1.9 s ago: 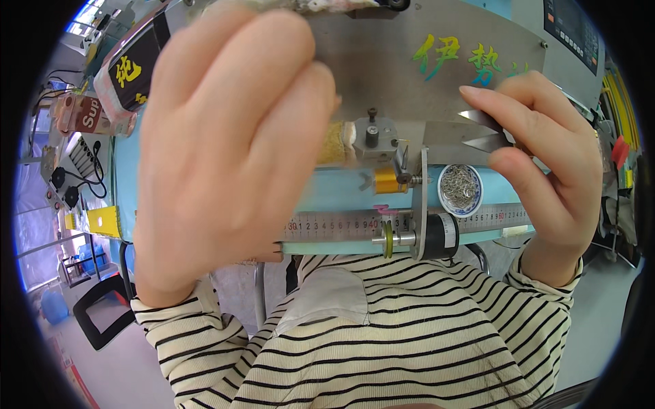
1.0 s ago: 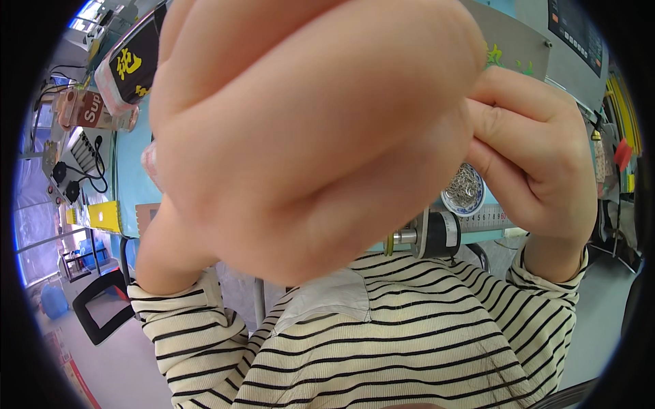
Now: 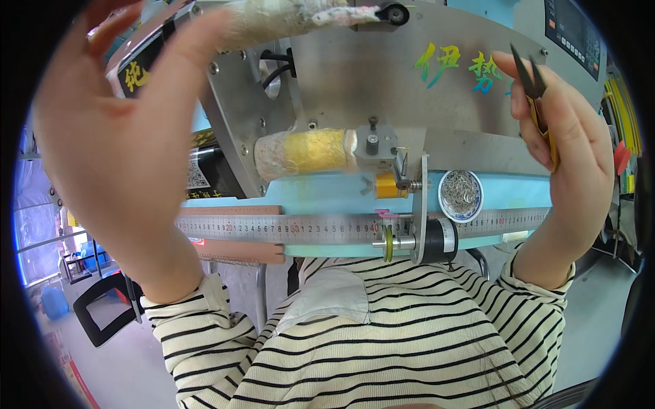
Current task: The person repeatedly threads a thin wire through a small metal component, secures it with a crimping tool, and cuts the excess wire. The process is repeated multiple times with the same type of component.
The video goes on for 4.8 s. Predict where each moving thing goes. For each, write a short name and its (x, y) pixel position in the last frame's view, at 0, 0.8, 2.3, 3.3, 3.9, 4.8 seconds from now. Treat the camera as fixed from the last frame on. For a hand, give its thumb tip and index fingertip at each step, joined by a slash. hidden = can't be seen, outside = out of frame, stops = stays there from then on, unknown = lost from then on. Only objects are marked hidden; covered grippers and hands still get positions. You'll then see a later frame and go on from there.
yellow-handled thread snips: (538, 107) (474, 86) (475, 258) (592, 237) (580, 209) (498, 51)
winding spindle with white tape: (297, 17) (340, 4) (326, 37) stops
left hand: outside (331, 48)/(302, 59) (382, 311)/(382, 295) (371, 244)/(382, 233) (337, 212)/(323, 211) (353, 67)/(337, 80)
right hand: (552, 82)/(500, 52) (474, 25)/(429, 77) (481, 251)/(478, 231) (575, 221)/(576, 214) (574, 190)/(571, 186) (428, 38)/(437, 33)

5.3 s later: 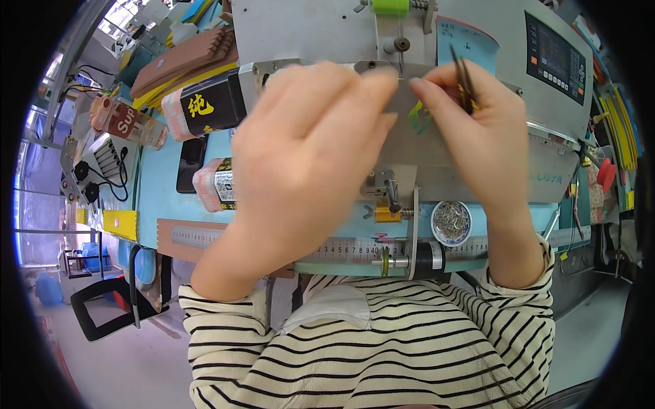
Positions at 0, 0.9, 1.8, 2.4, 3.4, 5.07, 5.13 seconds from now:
yellow-handled thread snips: (466, 87) (541, 272) (547, 271) (442, 221) (412, 235) (452, 223) (438, 218)
winding spindle with yellow tape: (340, 174) (340, 174) (345, 176) (349, 177) (313, 177) stops
winding spindle with white tape: (335, 79) (342, 78) (302, 77) stops
left hand: (372, 115)/(386, 83) (293, 97)/(319, 46) (387, 239)/(437, 212) (310, 191)/(322, 167) (338, 325)/(346, 313) (371, 280)/(384, 257) (376, 288)/(389, 272)
right hand: (417, 85)/(424, 90) (515, 262)/(524, 259) (532, 255)/(533, 251) (417, 196)/(416, 165) (392, 218)/(377, 177) (416, 272)/(441, 177) (410, 258)/(430, 181)

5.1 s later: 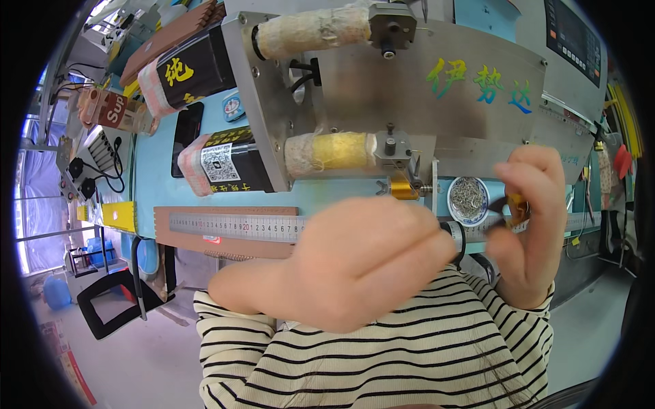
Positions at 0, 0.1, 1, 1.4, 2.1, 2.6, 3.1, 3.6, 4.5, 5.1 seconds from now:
yellow-handled thread snips: (510, 209) (491, 202) (474, 230) (576, 224) (478, 195) (492, 196) (482, 209) (496, 198) (501, 209) (536, 208)
winding spindle with yellow tape: (341, 151) (341, 151) (353, 151) (356, 149) (359, 149) (359, 148) (336, 150) stops
left hand: (412, 274)/(433, 249) (418, 284)/(438, 267) (335, 172)/(353, 122) (332, 164)/(341, 134) (342, 165)/(355, 135) (338, 162)/(353, 134) (380, 202)/(371, 181) (391, 199)/(400, 192) (384, 220)/(398, 204) (383, 253)/(398, 233)
right hand: (470, 266)/(495, 154) (460, 248)/(480, 159) (463, 196)/(451, 151) (568, 194)/(573, 154) (442, 173)/(455, 165) (449, 162)/(459, 171) (444, 178)/(456, 140) (462, 172)/(465, 160) (483, 179)/(496, 134) (520, 175)/(545, 141)

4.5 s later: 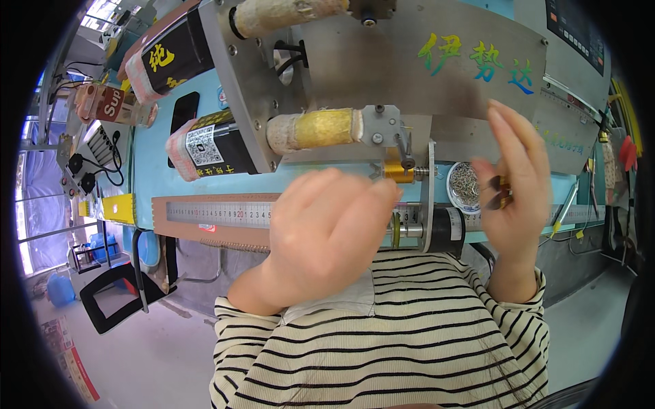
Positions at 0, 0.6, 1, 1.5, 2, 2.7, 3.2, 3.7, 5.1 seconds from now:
yellow-handled thread snips: (500, 192) (539, 193) (492, 196) (488, 209) (436, 195) (519, 216) (462, 210) (483, 225) (412, 163)
left hand: (374, 202)/(388, 184) (374, 238)/(388, 216) (370, 248)/(387, 229) (387, 250)/(389, 241) (375, 248)/(381, 242) (356, 254)/(330, 228) (376, 192)/(357, 184) (374, 199)/(373, 198) (291, 142)/(293, 130)
right hand: (481, 161)/(492, 111) (521, 158)/(546, 121) (476, 165)/(480, 117) (464, 174)/(474, 137) (444, 185)/(454, 152) (495, 174)/(521, 128) (459, 175)/(448, 126) (436, 195)/(454, 146) (423, 181)/(401, 137)

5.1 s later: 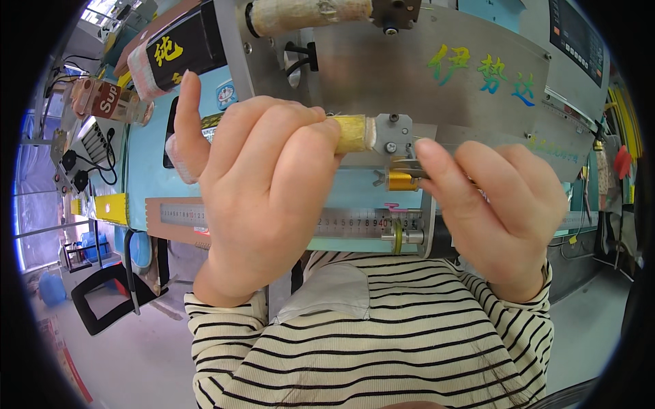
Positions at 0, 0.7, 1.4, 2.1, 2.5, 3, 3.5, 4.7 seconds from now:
yellow-handled thread snips: (435, 172) (465, 204) (452, 208) (503, 168) (521, 199) (551, 255) (506, 273) (307, 206)
left hand: (315, 145)/(326, 134) (315, 138)/(338, 101) (308, 143)/(331, 114) (329, 144)/(337, 109) (328, 144)/(341, 86) (277, 202)/(227, 196) (305, 213)/(291, 195) (257, 257)/(251, 243)
right hand: (441, 189)/(429, 148) (432, 187)/(440, 138) (435, 181)/(433, 149) (464, 133)/(484, 133) (484, 163)/(506, 134) (521, 214)/(554, 195) (476, 238)/(495, 218) (311, 209)/(309, 197)

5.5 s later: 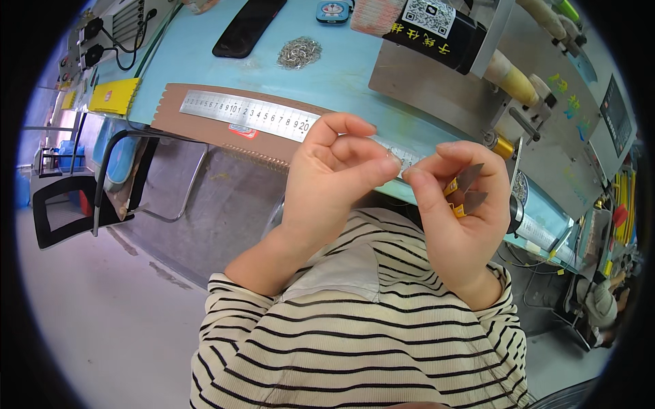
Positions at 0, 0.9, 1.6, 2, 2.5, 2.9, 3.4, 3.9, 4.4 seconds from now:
yellow-handled thread snips: (460, 194) (467, 197) (480, 201) (476, 201) (504, 199) (508, 213) (505, 245) (496, 217) (492, 217)
small silver fishing hook: (402, 172) (415, 195) (429, 216) (426, 209) (469, 213) (467, 212) (463, 205) (450, 232) (443, 230)
left hand: (386, 168)/(364, 125) (409, 220)/(398, 152) (417, 230)/(417, 163) (416, 230)/(418, 161) (451, 218)/(456, 212) (450, 224)/(452, 218) (448, 216)/(446, 212) (430, 237)/(434, 233) (421, 240)/(429, 232)
right hand: (411, 180)/(440, 146) (420, 207)/(421, 201) (433, 207)/(435, 209) (428, 211)/(431, 210) (484, 205)/(470, 205) (470, 212)/(470, 196) (465, 227)/(463, 186) (461, 224)/(448, 219) (457, 221)/(441, 216)

